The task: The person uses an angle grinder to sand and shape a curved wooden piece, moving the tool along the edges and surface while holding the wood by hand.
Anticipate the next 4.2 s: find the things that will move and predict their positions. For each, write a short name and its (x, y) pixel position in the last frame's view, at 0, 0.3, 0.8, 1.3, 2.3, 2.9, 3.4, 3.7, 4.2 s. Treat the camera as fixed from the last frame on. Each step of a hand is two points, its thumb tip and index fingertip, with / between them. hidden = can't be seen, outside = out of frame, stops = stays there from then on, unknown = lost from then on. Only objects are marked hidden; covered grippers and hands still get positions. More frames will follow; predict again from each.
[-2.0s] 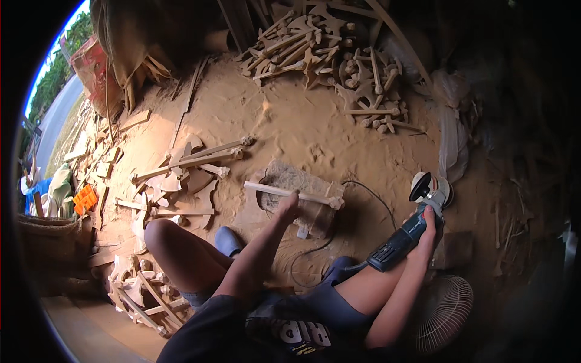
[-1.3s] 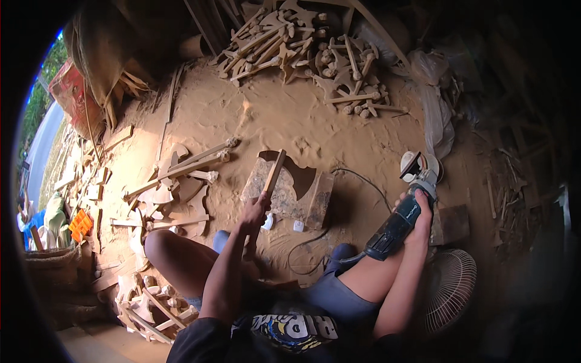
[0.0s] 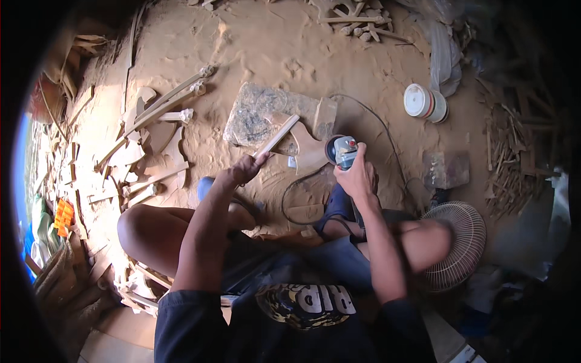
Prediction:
wooden axe: (278, 138) (266, 135) (279, 137) (282, 136) (274, 134) (273, 135) (257, 136) (272, 136) (266, 136)
angle grinder: (348, 163) (309, 175) (314, 180) (353, 165) (329, 187) (333, 185) (310, 194) (324, 196) (345, 175)
left hand: (257, 169)/(263, 156) (245, 167)/(254, 156) (248, 172)/(257, 157) (261, 166)/(250, 165) (240, 172)/(261, 156) (233, 175)/(254, 156) (233, 174)/(252, 158) (230, 175)/(252, 159) (228, 173)/(250, 159)
right hand: (334, 172)/(354, 146) (309, 185)/(321, 156) (313, 190)/(326, 161) (341, 170)/(361, 149) (319, 196)/(341, 172) (324, 191)/(347, 171) (312, 204)/(332, 180) (314, 203)/(336, 180) (335, 180)/(358, 163)

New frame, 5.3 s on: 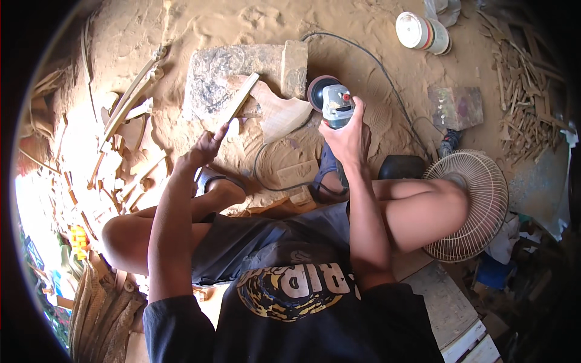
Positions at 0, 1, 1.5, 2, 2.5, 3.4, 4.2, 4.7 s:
wooden axe: (241, 96) (236, 98) (247, 95) (240, 96) (241, 95) (255, 118) (257, 114) (259, 114)
angle grinder: (338, 115) (326, 127) (293, 148) (293, 142) (348, 113) (334, 91) (264, 104) (271, 99)
left hand: (210, 148)/(227, 127) (210, 146)/(227, 128) (217, 145)/(234, 125) (212, 145)/(227, 127) (233, 120)/(224, 141) (284, 147)/(287, 154) stops
right hand: (325, 124)/(351, 100) (315, 138)/(341, 108) (296, 162)/(308, 123) (298, 156)/(309, 116) (334, 119)/(364, 96) (310, 100)/(342, 51) (254, 114)/(252, 73) (265, 108)/(263, 68)

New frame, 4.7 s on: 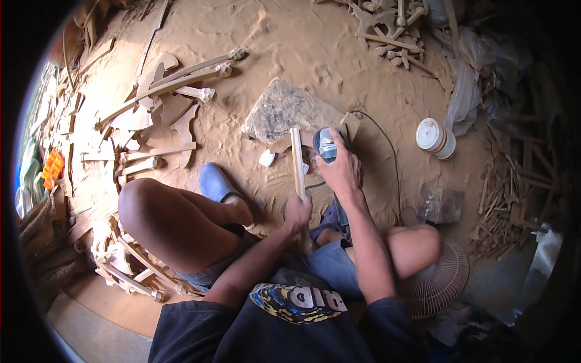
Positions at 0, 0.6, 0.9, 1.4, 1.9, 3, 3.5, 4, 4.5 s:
wooden axe: (298, 158) (297, 157) (296, 156) (298, 155) (298, 156) (296, 156) (296, 147) (276, 125) (271, 130)
angle grinder: (329, 154) (338, 166) (342, 174) (343, 161) (319, 149) (344, 145) (377, 153) (391, 174) (352, 167)
left hand: (308, 196)/(309, 201) (308, 195)/(307, 200) (310, 193)/(308, 202) (310, 192)/(308, 200) (309, 194)/(307, 197) (308, 194)/(307, 201) (309, 161)/(302, 163) (272, 139)/(268, 133) (267, 145)/(264, 140)
right hand: (321, 158)/(333, 128) (328, 167)/(345, 141) (332, 175)/(350, 150) (332, 163)/(351, 137) (309, 154)/(323, 122) (335, 145)/(351, 119) (371, 143)/(396, 127) (388, 163)/(413, 148) (340, 162)/(363, 140)

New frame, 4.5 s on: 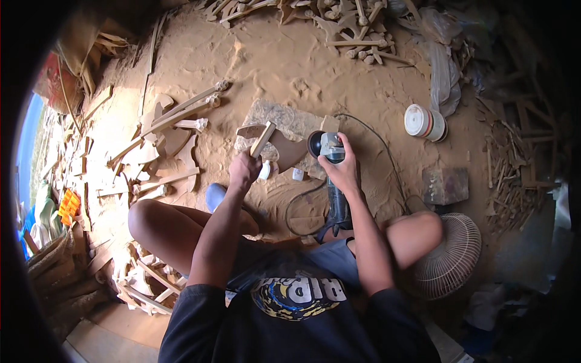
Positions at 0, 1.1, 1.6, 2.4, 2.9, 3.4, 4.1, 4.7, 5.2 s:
angle grinder: (334, 161) (331, 156) (331, 156) (308, 155) (308, 156) (312, 161) (313, 158) (314, 161) (325, 150)
right hand: (322, 158)/(339, 134) (320, 156)/(335, 132) (319, 155)/(333, 131) (294, 152)/(310, 124) (293, 152)/(308, 124) (297, 154)/(314, 130) (305, 163)/(318, 136) (300, 159)/(317, 130) (319, 154)/(334, 126)

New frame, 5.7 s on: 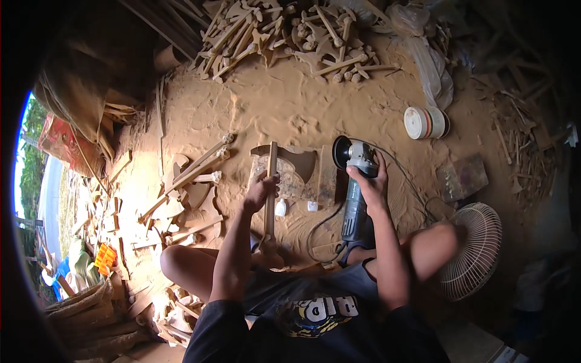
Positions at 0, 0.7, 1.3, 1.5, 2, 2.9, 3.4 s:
wooden axe: (272, 170) (270, 200) stops
angle grinder: (360, 177) (321, 205) (317, 213) (322, 217) (315, 210) (319, 201) (291, 196)
left hand: (281, 178)/(278, 182) (285, 217)/(284, 221) (286, 216)/(284, 222) (287, 216)/(285, 223) (287, 219)/(285, 221) (289, 221)/(282, 226) (290, 224)/(283, 227)
right hand: (350, 169)/(371, 151) (315, 212)/(316, 182) (311, 220)/(312, 191) (318, 224)/(319, 196) (311, 217)/(311, 189) (312, 207)/(314, 176) (287, 204)/(283, 173)

